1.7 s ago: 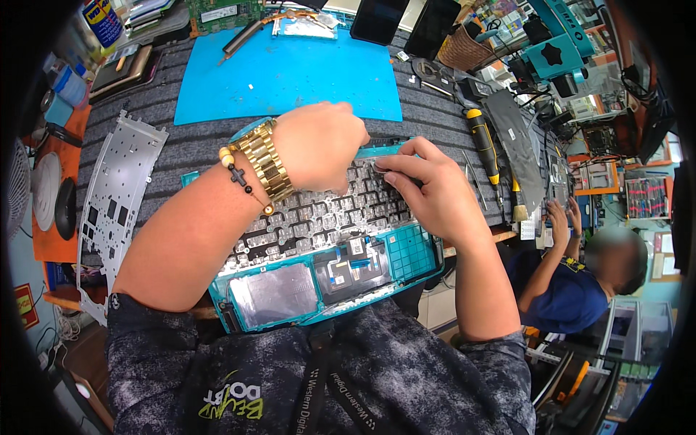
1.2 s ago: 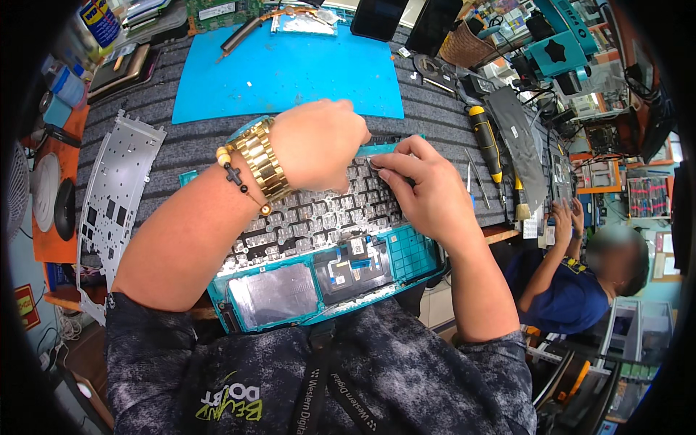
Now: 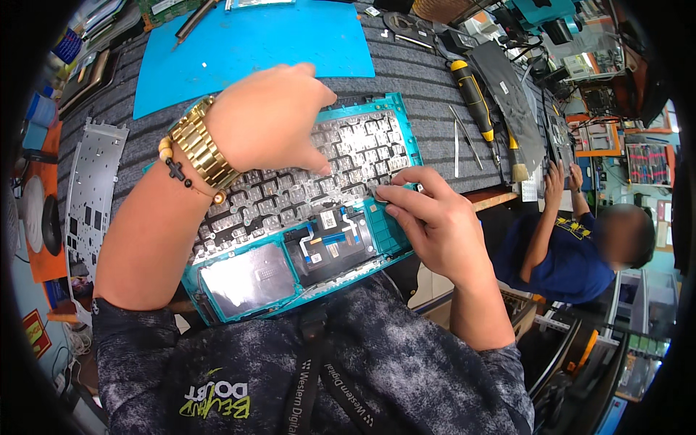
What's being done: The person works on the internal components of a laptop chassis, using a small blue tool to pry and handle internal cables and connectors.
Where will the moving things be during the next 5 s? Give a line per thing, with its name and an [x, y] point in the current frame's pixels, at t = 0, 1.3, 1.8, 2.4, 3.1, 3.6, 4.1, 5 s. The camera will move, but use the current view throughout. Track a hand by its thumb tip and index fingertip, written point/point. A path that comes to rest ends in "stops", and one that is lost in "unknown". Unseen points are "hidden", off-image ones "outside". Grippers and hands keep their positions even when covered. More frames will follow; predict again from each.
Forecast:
small blue and black pry tool: [413, 217] [409, 206] [430, 202] [427, 203] [417, 205] [432, 190] [430, 183] [417, 194]
left hand: [311, 168]/[324, 99] [310, 166]/[309, 112] [307, 170]/[324, 100] stops
right hand: [390, 210]/[383, 194] [382, 203]/[372, 188] [405, 198]/[398, 187] [406, 195]/[399, 181] [401, 194]/[395, 182] [410, 185]/[402, 176] [408, 177]/[402, 166] [399, 179]/[397, 169]

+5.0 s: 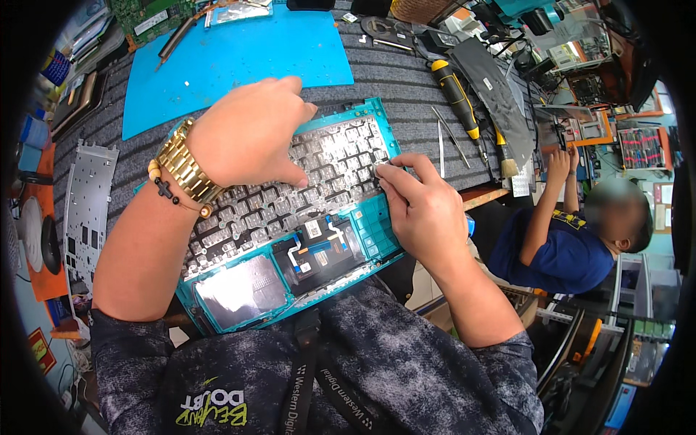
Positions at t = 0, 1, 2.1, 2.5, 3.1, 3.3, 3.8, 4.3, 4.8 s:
small blue and black pry tool: [403, 198] [417, 157] [417, 180] [407, 194] [419, 157] [419, 153] [425, 169] stops
right hand: [385, 184]/[382, 174] [399, 173]/[387, 165] [394, 179]/[387, 168] [386, 181]/[380, 171] [396, 170]/[393, 165] [400, 169]/[391, 162] [404, 179]/[391, 164] [399, 177]/[390, 162] [398, 178]/[388, 162]

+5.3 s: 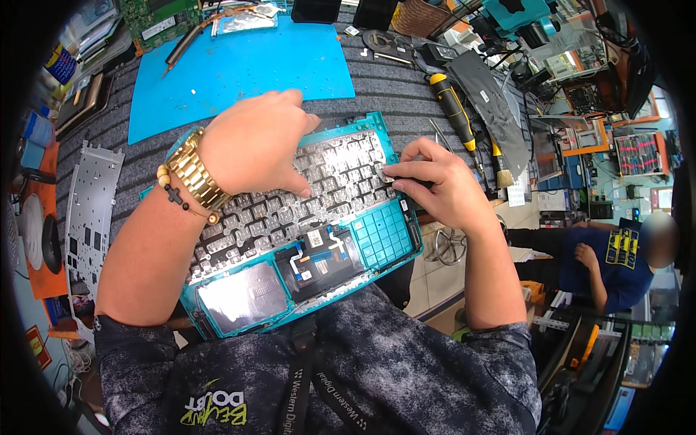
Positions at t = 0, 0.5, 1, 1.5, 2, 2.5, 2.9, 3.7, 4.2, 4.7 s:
small blue and black pry tool: [421, 184] [411, 178] [413, 178] [411, 176] [400, 173] [417, 177] [437, 214] [410, 234] [403, 234] [402, 233]
right hand: [397, 187]/[386, 172] [390, 175]/[375, 157] [394, 177]/[375, 152] [390, 174]/[372, 147] [378, 170]/[370, 154] [400, 177]/[389, 156] [422, 219]/[417, 194] [392, 234]/[383, 211] [386, 234]/[376, 213] [385, 234]/[376, 213]

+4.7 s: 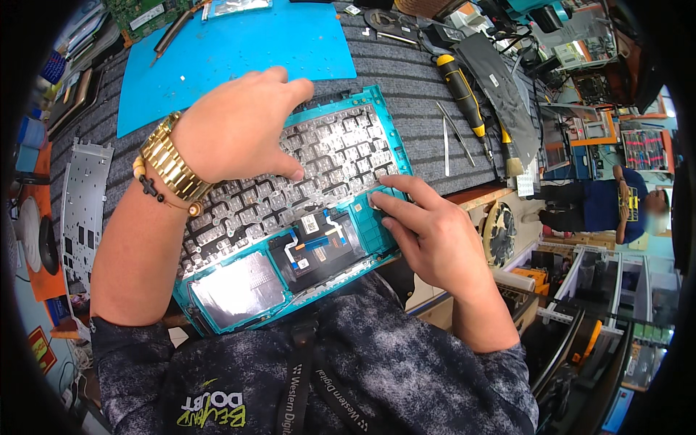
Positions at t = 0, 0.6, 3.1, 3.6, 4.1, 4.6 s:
small blue and black pry tool: [407, 223] hidden [406, 223] [420, 223] [416, 211] [382, 209]

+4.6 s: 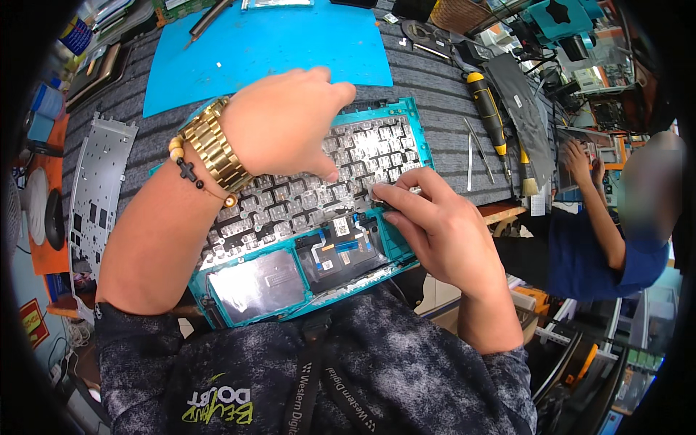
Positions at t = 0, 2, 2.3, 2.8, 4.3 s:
small blue and black pry tool: [407, 217] [397, 226] [396, 229] [385, 230] [399, 216]
right hand: [392, 221]/[381, 196] [388, 222]/[370, 204] [385, 230]/[367, 211] [374, 223]/[361, 202] [388, 215]/[373, 204]

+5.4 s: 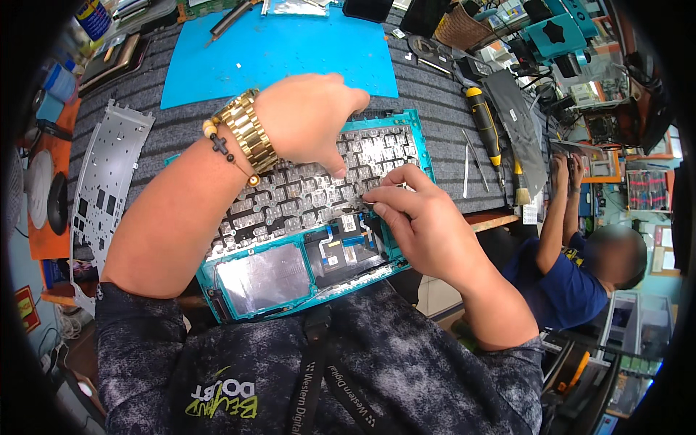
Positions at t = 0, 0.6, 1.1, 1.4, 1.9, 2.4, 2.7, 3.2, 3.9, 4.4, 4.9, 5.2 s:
small blue and black pry tool: [397, 213] [407, 215] [399, 200] [387, 196] [386, 195] [382, 198] [382, 185] [395, 184] [392, 171] [383, 166] stops
left hand: [333, 174]/[348, 111] [333, 166]/[345, 113] [311, 159]/[314, 110] [312, 161]/[314, 111] [314, 158]/[323, 110] [312, 159]/[323, 117] [313, 160]/[322, 113] [316, 160]/[321, 111] [314, 161]/[320, 113] [313, 161]/[317, 113] [312, 158]/[317, 114] [313, 155]/[316, 113]
right hand: [377, 212]/[368, 199] [390, 213]/[380, 198] [384, 198]/[374, 183] [369, 196]/[361, 181] [370, 193]/[360, 181] [365, 193]/[354, 178] [366, 183]/[359, 171] [376, 184]/[369, 171] [374, 169]/[362, 151] [363, 170]/[357, 151] [356, 165]/[348, 151] [357, 164]/[351, 152]

